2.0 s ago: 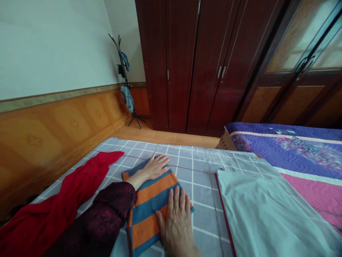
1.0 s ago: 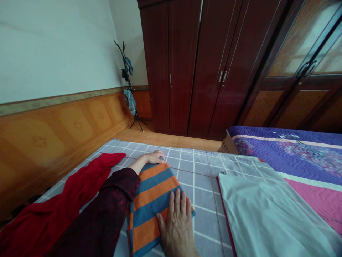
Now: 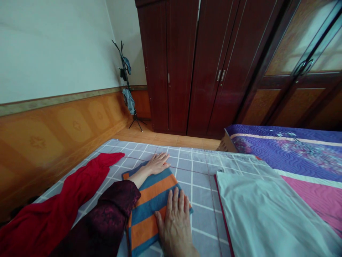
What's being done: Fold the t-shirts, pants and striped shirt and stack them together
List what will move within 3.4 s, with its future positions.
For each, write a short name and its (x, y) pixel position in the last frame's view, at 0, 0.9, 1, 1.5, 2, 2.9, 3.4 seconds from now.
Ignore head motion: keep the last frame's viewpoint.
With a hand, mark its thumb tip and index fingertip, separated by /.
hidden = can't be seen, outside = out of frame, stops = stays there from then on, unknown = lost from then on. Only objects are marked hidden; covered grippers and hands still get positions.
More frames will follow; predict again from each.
left hand: (169, 163)/(169, 155) (168, 167)/(168, 155) (165, 169)/(166, 157) (144, 172)/(142, 160) (134, 187)/(135, 177) (146, 249)/(149, 201) (151, 231)/(151, 203)
right hand: (157, 209)/(170, 191) (156, 210)/(173, 191) (157, 210)/(173, 190) (156, 210)/(171, 190) (157, 210)/(170, 190) (159, 224)/(167, 199) (156, 211)/(159, 191)

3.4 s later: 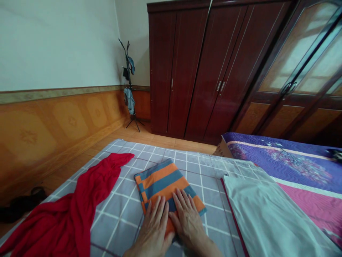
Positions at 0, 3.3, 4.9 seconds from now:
orange and blue striped shirt: (165, 188) (181, 210) (286, 250)
left hand: (170, 230)/(171, 204) (171, 182)/(171, 177) (275, 197)/(273, 191)
right hand: (174, 211)/(175, 193) (209, 238)/(202, 225) outside

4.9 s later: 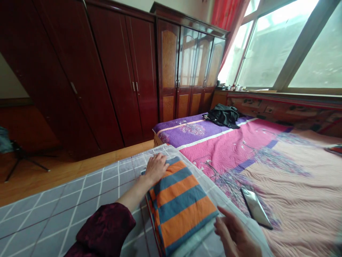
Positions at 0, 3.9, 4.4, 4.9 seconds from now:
orange and blue striped shirt: (179, 200) (160, 180) stops

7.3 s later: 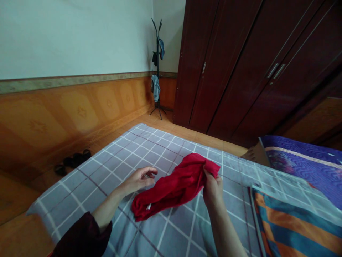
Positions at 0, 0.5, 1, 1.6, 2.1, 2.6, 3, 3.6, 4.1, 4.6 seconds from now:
red printed t-shirt: (176, 186) (186, 186) (171, 195) (163, 192) (164, 196) (162, 190) (166, 197) (167, 196) (159, 192) (158, 188)
left hand: (154, 180)/(158, 172) (161, 187)/(167, 177) (157, 191)/(156, 187) (151, 169)/(155, 159) (158, 178)/(159, 180) (139, 161)/(137, 166) (150, 223)/(154, 222) (160, 210)/(169, 190) (142, 172)/(144, 169) (143, 164)/(146, 163)
right hand: (203, 166)/(202, 167) (212, 165)/(211, 165) (202, 172)/(208, 164) (184, 179)/(178, 175) (187, 179)/(183, 172) (203, 167)/(203, 168) (200, 170)/(201, 168) (193, 176)/(194, 164) (189, 182)/(186, 174) (188, 179)/(186, 180)

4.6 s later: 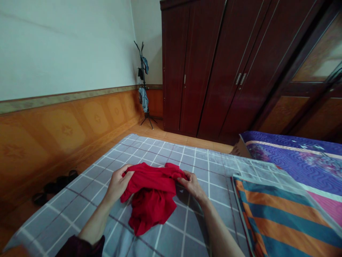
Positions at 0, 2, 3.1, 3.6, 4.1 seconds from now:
red printed t-shirt: (152, 193) (179, 97) (161, 206) (164, 200) (166, 191)
left hand: (135, 169)/(138, 168) (116, 38)/(117, 44) (90, 243)/(94, 238) (123, 189)/(124, 186) (132, 164)/(133, 164)
right hand: (177, 178)/(177, 179) (289, 21)/(285, 41) unknown

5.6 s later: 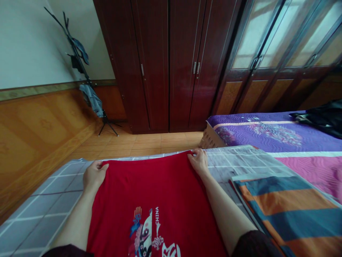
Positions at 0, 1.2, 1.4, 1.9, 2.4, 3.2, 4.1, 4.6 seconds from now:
red printed t-shirt: (152, 218) (152, 225) stops
left hand: (107, 164)/(105, 165) (144, 173)/(142, 161) (120, 170)/(115, 160) (158, 177)/(156, 163) (115, 170)/(107, 162) (139, 176)/(134, 163) (151, 212)/(147, 185) (122, 213)/(122, 192)
right hand: (191, 154)/(190, 154) (162, 170)/(169, 156) (176, 162)/(186, 151) (154, 180)/(153, 166) (172, 165)/(181, 152) (166, 169)/(175, 155) (178, 160)/(187, 150) (127, 216)/(140, 187)

